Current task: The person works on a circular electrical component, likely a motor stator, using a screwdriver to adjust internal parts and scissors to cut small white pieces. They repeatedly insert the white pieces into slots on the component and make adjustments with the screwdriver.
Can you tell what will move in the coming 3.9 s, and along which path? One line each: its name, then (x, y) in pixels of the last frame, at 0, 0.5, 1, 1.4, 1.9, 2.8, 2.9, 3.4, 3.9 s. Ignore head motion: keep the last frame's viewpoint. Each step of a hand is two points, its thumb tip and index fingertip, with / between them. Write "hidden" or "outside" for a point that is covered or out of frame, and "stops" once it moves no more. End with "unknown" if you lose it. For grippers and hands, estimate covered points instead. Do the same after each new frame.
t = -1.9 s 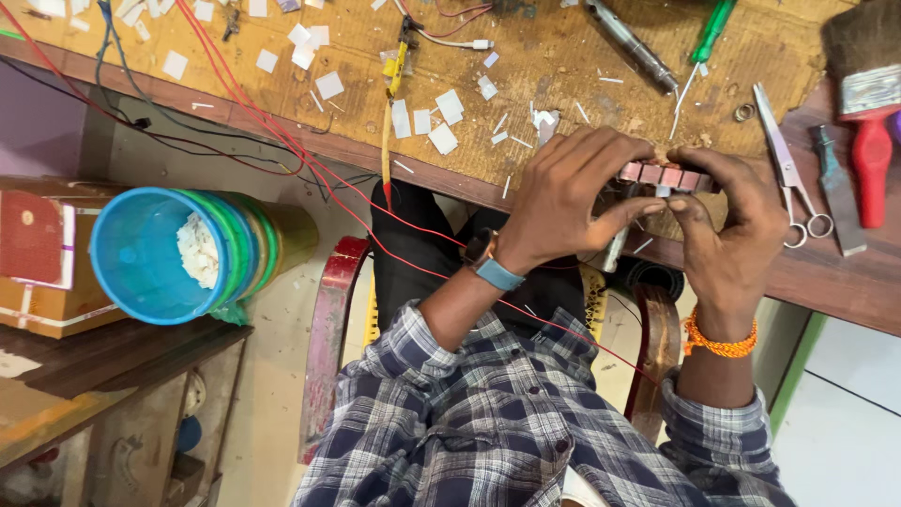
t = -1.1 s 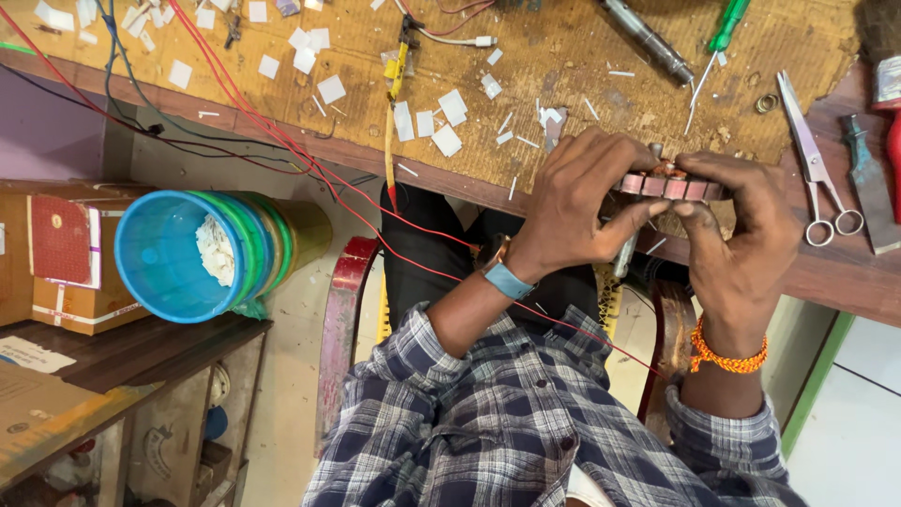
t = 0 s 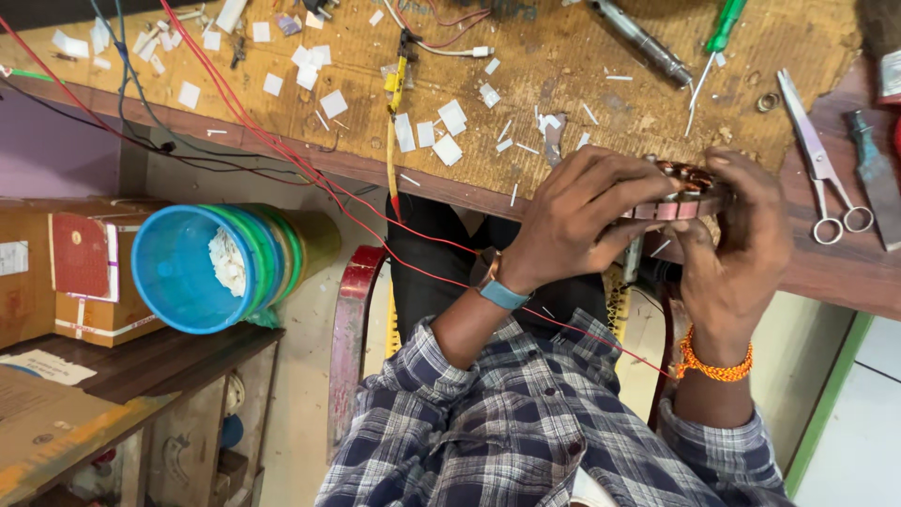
round motor stator with copper windings: (673, 194) (657, 198) (657, 152) (663, 159) (655, 161) (643, 160) (644, 155) (660, 157) (666, 155)
green-handled screwdriver: (717, 45) (717, 45) (821, 82) (849, 212) (772, 206) (713, 198) (717, 207) (775, 256) (738, 229)
left hand: (640, 226)/(659, 185) (658, 226)/(664, 181) (637, 192)/(663, 141) (624, 199)/(662, 146) (626, 204)/(657, 153) (630, 200)/(666, 161) (624, 200)/(665, 159) (648, 207)/(670, 152) (637, 195)/(669, 148)
right hand: (678, 211)/(712, 170) (752, 16)/outside (821, 71)/(822, 45) (864, 223)/(855, 222) (758, 207)/(821, 206) (697, 205)/(726, 188) (690, 201)/(721, 182) (759, 245)/(786, 250) (710, 220)/(726, 218)

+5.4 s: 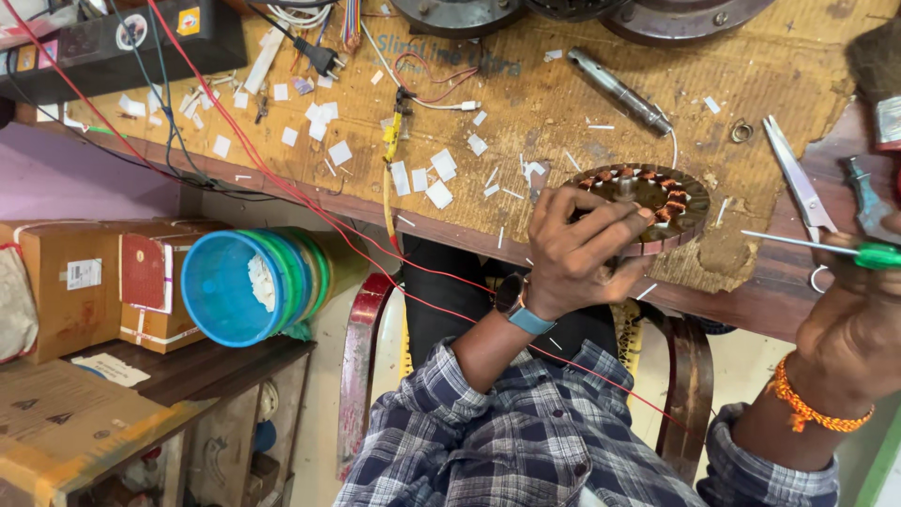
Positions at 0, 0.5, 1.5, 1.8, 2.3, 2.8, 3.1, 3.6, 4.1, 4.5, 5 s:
round motor stator with copper windings: (636, 206) (638, 206) (635, 210) (622, 206) (618, 212) (614, 201) (601, 159) (593, 155) (579, 168) (576, 177) (578, 181)
green-handled screwdriver: (862, 255) (770, 227) (831, 234) (869, 237) hidden hidden hidden (660, 222) (616, 199) (619, 200) (618, 214)
left hand: (645, 253)/(644, 220) (647, 253)/(644, 210) (639, 259)/(657, 204) (651, 242)/(644, 207) (629, 249)/(646, 215) (613, 232)/(621, 186) (599, 188)/(593, 138) (589, 186)/(582, 133) (572, 201)/(562, 151) (562, 211)/(555, 165) (563, 212)/(558, 166)
right hand: (892, 276)/(872, 251) (774, 232)/(819, 229) (855, 247)/(883, 229) outside/(884, 267) (896, 339)/(886, 322) unknown

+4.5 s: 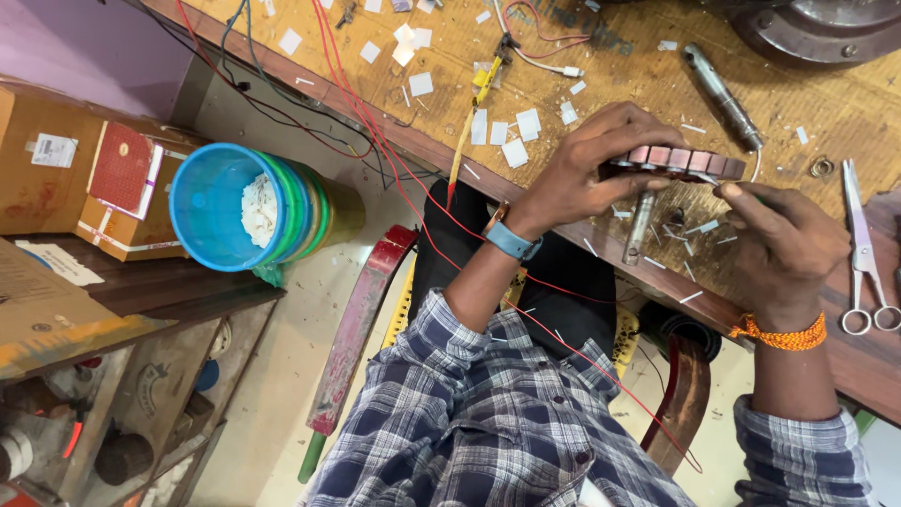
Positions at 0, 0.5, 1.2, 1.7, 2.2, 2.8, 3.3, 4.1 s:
round motor stator with copper windings: (673, 163) (675, 167) (662, 184) (678, 184) (682, 188) (684, 180) (689, 175) (699, 175)
green-handled screwdriver: (729, 190) (743, 200) (789, 252) (818, 284) (804, 299) (837, 221) stops
left hand: (661, 189)/(679, 139) (662, 191)/(680, 141) (656, 210)/(677, 166) (656, 223)/(682, 184) (676, 224)/(688, 186) (668, 210)/(683, 172) (682, 231)/(698, 159) (656, 302)/(669, 280)
right hand: (746, 196)/(723, 184) (729, 196)/(710, 189) (721, 242)/(704, 218) (793, 276)/(808, 258) (784, 272)/(787, 262) (844, 220)/(861, 203) (736, 222)/(749, 207) (673, 296)/(669, 288)

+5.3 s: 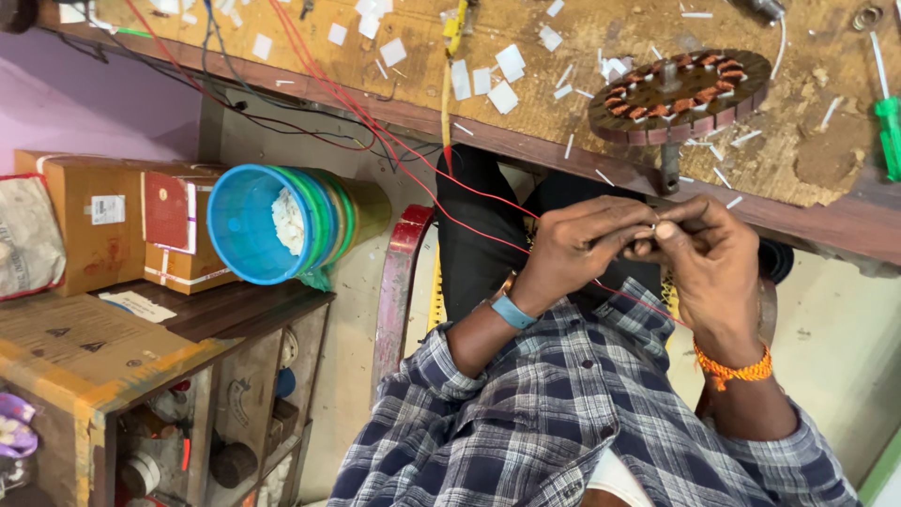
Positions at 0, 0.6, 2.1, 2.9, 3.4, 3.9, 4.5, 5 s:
round motor stator with copper windings: (679, 96) (679, 96) (679, 96) (679, 96) (679, 96) (679, 96) (687, 71) (689, 51)
small white insulation piece: (655, 227) (663, 225) (675, 274) (624, 275) (620, 267) (690, 223) (740, 72) (714, 53)
left hand: (633, 230)/(645, 211) (646, 227)/(660, 207) (671, 289)/(679, 269) (599, 288)/(611, 275) (603, 270)/(610, 259) (650, 228)/(657, 196) (672, 91)/(687, 22) (683, 82)/(682, 17)
right hand: (658, 223)/(658, 223) (672, 225)/(673, 219) (682, 268)/(676, 260) (630, 273)/(630, 272) (629, 270)/(624, 265) (706, 227)/(710, 230) (754, 71)/(773, 75) (740, 58)/(739, 62)

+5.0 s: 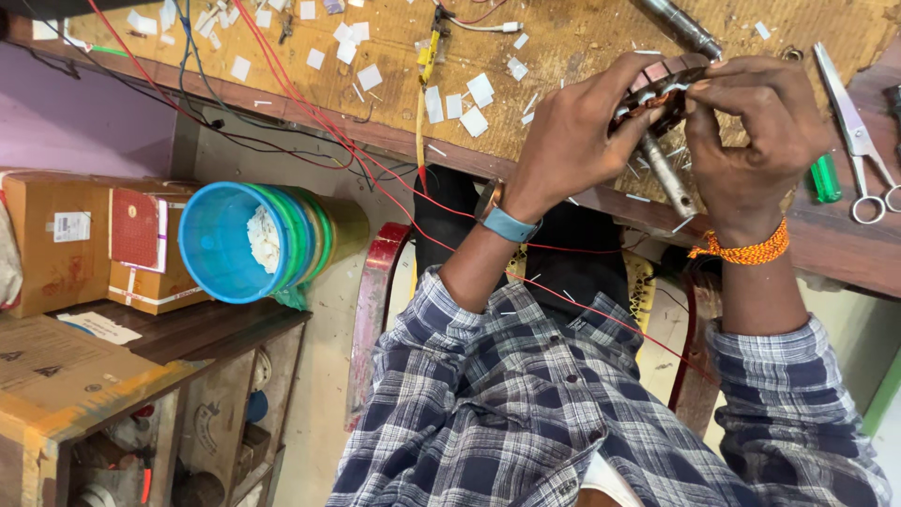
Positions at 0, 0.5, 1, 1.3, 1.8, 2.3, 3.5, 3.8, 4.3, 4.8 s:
round motor stator with copper windings: (662, 85) (665, 79) (676, 75) (672, 76) (665, 81) (622, 108) (650, 96) (649, 90) (648, 89) (647, 79)
small white insulation piece: (684, 87) (681, 80) (692, 76) (700, 76) (713, 76) (698, 121) (660, 98) (653, 96) hidden hidden
left hand: (656, 112)/(655, 53) (658, 109)/(657, 46) (659, 106)/(660, 38) (659, 108)/(655, 39) (660, 108)/(659, 31) (620, 108)/(601, 86) (655, 117)/(632, 49) (646, 124)/(631, 45) (637, 117)/(634, 46) (651, 108)/(629, 42)
right hand: (708, 93)/(707, 97) (715, 101)/(700, 90) (715, 89)/(701, 77) (714, 88)/(696, 75) (738, 78)/(734, 70) (709, 113)/(723, 107) (692, 107)/(684, 108) (688, 106)/(679, 107) (676, 103)/(657, 109) (659, 94)/(658, 99)

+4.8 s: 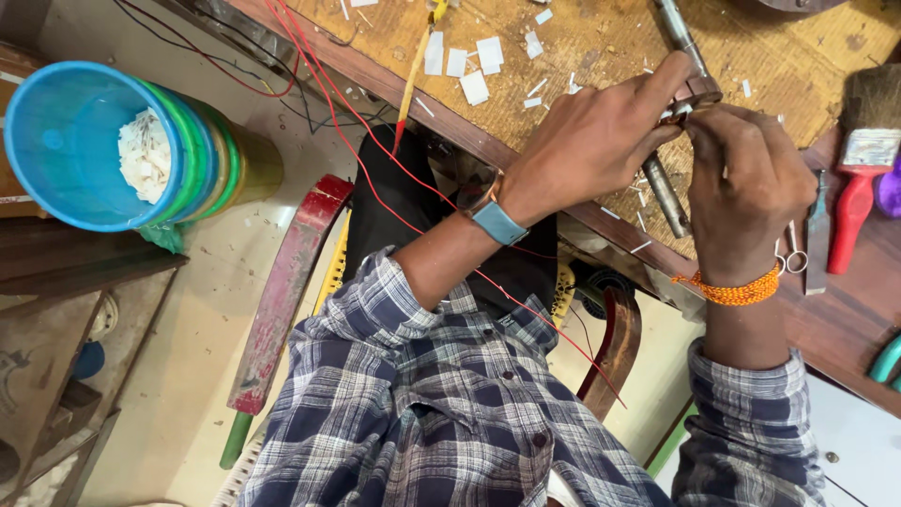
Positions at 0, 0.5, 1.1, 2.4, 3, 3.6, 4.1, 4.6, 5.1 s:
round motor stator with copper windings: (679, 103) (674, 107) (665, 120) (643, 164) (658, 144) (710, 144) (680, 124) (684, 123) (667, 123)
green-handled screwdriver: (797, 229) (797, 229) (797, 229) (797, 229) (797, 229) (797, 229) (764, 189) (764, 224) (742, 197)
left hand: (677, 132)/(688, 59) (671, 134)/(682, 62) (659, 155)/(684, 67) (641, 184)/(633, 153) (628, 167)/(664, 97) (683, 173)/(802, 92) (646, 137)/(745, 105) (636, 144)/(697, 109) (643, 143)/(690, 102)
right hand: (703, 120)/(707, 125) (698, 119)/(699, 123) (675, 127)/(721, 120) (661, 165)/(706, 132) (651, 180)/(721, 114) (736, 157)/(761, 130) (752, 225)/(786, 203) (752, 237)/(771, 231) (724, 195)/(762, 195)

